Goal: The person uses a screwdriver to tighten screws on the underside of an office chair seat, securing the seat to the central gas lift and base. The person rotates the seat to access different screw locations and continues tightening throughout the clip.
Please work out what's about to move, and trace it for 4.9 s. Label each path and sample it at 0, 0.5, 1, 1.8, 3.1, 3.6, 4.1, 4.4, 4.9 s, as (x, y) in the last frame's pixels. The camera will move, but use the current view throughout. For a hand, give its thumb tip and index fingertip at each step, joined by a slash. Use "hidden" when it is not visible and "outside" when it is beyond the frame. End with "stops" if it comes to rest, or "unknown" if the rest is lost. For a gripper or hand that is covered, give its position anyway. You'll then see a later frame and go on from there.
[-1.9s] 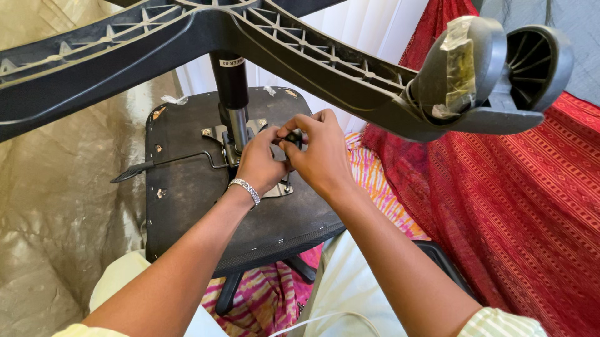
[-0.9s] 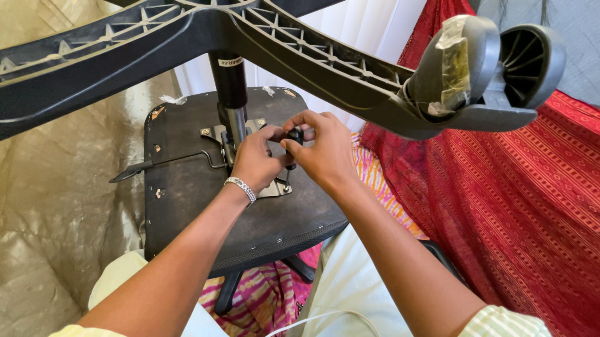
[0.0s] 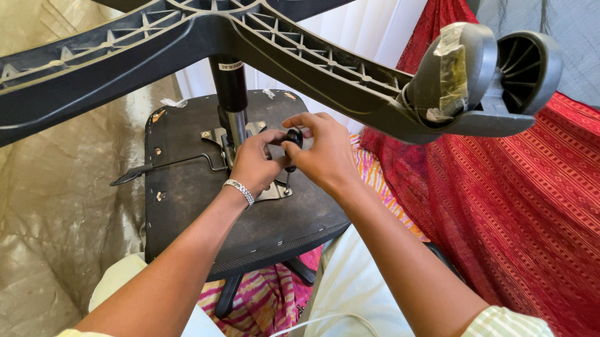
black office chair seat with wheeled base: (238, 162) (238, 162) (238, 162) (238, 162) (244, 151) stops
left hand: (296, 161)/(292, 135) (294, 162)/(291, 137) (295, 161)/(294, 139) (296, 164)/(291, 144) (296, 166)/(287, 146) (300, 168)/(288, 149) (295, 162)/(296, 140) (296, 168)/(292, 146) (294, 166)/(292, 148)
right hand: (288, 145)/(289, 122) (288, 142)/(289, 123) (289, 143)/(288, 122) (287, 148)/(289, 128) (311, 89)/(306, 100) (319, 82)/(308, 106) (292, 147)/(299, 124) (286, 151)/(293, 132) (291, 149)/(295, 134)

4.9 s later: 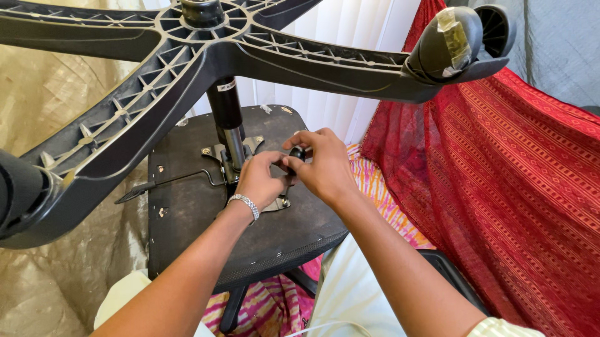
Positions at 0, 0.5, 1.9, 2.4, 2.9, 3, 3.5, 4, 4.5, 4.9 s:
black-handled screwdriver: (293, 163) (292, 165) (289, 165) (295, 166) (293, 161) (290, 161) (290, 158) (290, 159) (315, 171) (313, 225)
small metal screw: (286, 203) (286, 203) (286, 203) (286, 203) (286, 203) (286, 203) (286, 203) (286, 203) (280, 195) (280, 192)
left hand: (292, 179)/(290, 161) (294, 179)/(289, 159) (292, 179)/(288, 161) (286, 191)/(278, 169) (279, 217)/(277, 192) (279, 215)/(277, 192) (280, 217)/(277, 193) (280, 217)/(277, 194) (279, 209)/(276, 193) (278, 199)/(272, 194)
right hand: (287, 163)/(290, 147) (289, 167)/(293, 148) (289, 156)/(288, 137) (288, 155)/(304, 139) (294, 151)/(296, 130) (284, 155)/(293, 133) (288, 153)/(294, 128) (281, 157)/(286, 129) (329, 147)/(337, 132) (301, 192)/(298, 180)

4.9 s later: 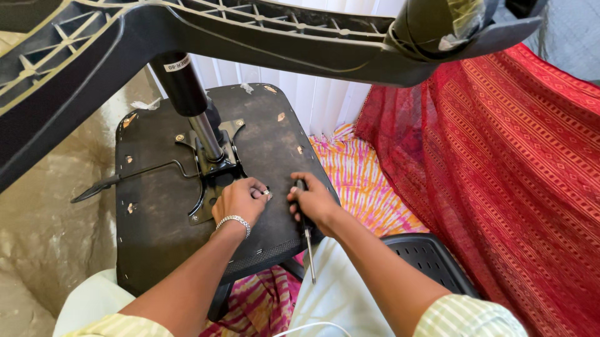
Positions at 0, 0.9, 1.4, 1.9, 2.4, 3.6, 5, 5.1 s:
black-handled screwdriver: (306, 225) (302, 227) (301, 228) (301, 229) (301, 230) (302, 230) (307, 236) (309, 237)
small metal screw: (266, 193) (267, 191) (266, 191) (266, 190) (266, 189) (266, 192) (245, 205) hidden
left hand: (268, 198)/(261, 191) (270, 194)/(264, 187) (272, 194)/(260, 188) (271, 195)/(262, 187) (270, 195)/(257, 191) (269, 193)/(262, 187) (241, 191)/(243, 184) (227, 191)/(235, 186)
right hand: (292, 189)/(290, 176) (283, 197)/(285, 179) (281, 197)/(284, 179) (282, 197)/(284, 179) (282, 198)/(284, 179) (282, 199)/(284, 179) (289, 200)/(292, 189) (290, 199)/(295, 192)

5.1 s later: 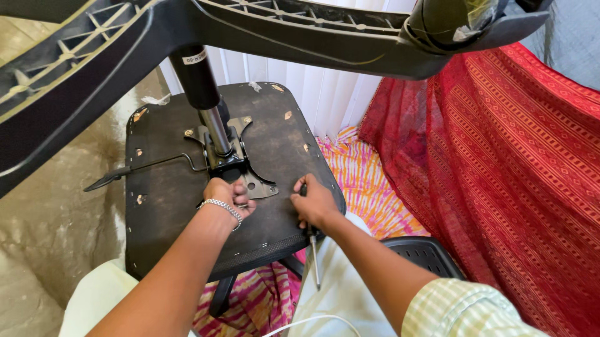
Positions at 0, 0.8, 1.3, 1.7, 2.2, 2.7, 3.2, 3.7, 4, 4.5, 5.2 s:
black-handled screwdriver: (311, 233) hidden hidden hidden (338, 288) (356, 255) (372, 225) (354, 242) (336, 251) (351, 242) (352, 247)
black office chair seat with wheeled base: (227, 160) (226, 166) (226, 168) (225, 169) (232, 169) (239, 168) (240, 170) (242, 167) (242, 168) (243, 170) (248, 170)
left hand: (232, 186)/(240, 182) (233, 207)/(203, 186) (227, 210)/(200, 186) (218, 207)/(192, 183) (267, 213)/(218, 193) (258, 209)/(219, 184) (258, 221)/(235, 204) (244, 226)/(228, 203) (230, 227)/(211, 183) (204, 221)/(202, 199) (198, 204)/(199, 197)
right hand: (294, 196)/(299, 189) (302, 200)/(336, 181) (302, 210)/(337, 208) (294, 219)/(327, 234) (284, 234)/(310, 254) (309, 224)/(319, 226) (317, 222)/(299, 191) (298, 247)/(294, 210) (282, 253)/(282, 228) (286, 235)/(281, 214) (274, 249)/(293, 212)

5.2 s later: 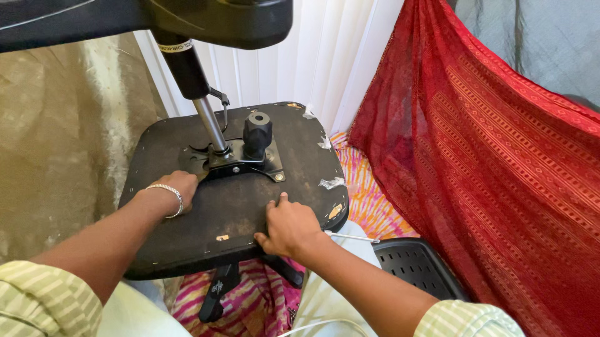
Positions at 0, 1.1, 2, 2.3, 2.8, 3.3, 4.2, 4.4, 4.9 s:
black-handled screwdriver: (333, 235) hidden hidden hidden hidden hidden (306, 294) (279, 264) (214, 174)
black office chair seat with wheeled base: (234, 164) (236, 162) (238, 168) (233, 167) (234, 167) (236, 167) (232, 176) (230, 175) (217, 182)
left hand: (186, 198)/(187, 191) (263, 221)/(207, 185) (204, 226)/(194, 174) (201, 202)/(192, 181) (247, 209)/(234, 203) (239, 214)/(231, 196) (203, 217)/(201, 204) (202, 218)/(202, 201) (167, 208)/(176, 199)
right hand: (259, 238)/(277, 203) (286, 208)/(295, 173) (246, 254)/(270, 237) (228, 249)/(246, 238) (287, 191)/(289, 158) (283, 201)/(282, 165) (253, 228)/(273, 194) (247, 216)/(262, 199) (186, 169)/(201, 161)

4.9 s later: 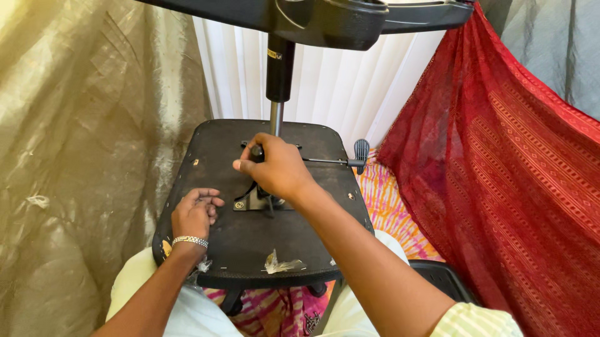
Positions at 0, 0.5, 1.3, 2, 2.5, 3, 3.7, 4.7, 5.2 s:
black-handled screwdriver: (262, 173) (248, 169) (242, 173) (233, 172) (241, 172) (240, 181) (232, 174) (232, 178) (237, 181)
left hand: (207, 201)/(216, 194) (232, 212)/(229, 201) (238, 210)/(234, 206) (237, 211)/(234, 207) stops
right hand: (238, 166)/(252, 160) (231, 148)/(244, 141) (222, 155)/(235, 147) (214, 146)/(231, 129) (233, 143)/(241, 138) (240, 140)/(236, 150) (215, 134)/(220, 158) (226, 163)/(225, 151) (215, 149)/(236, 154)

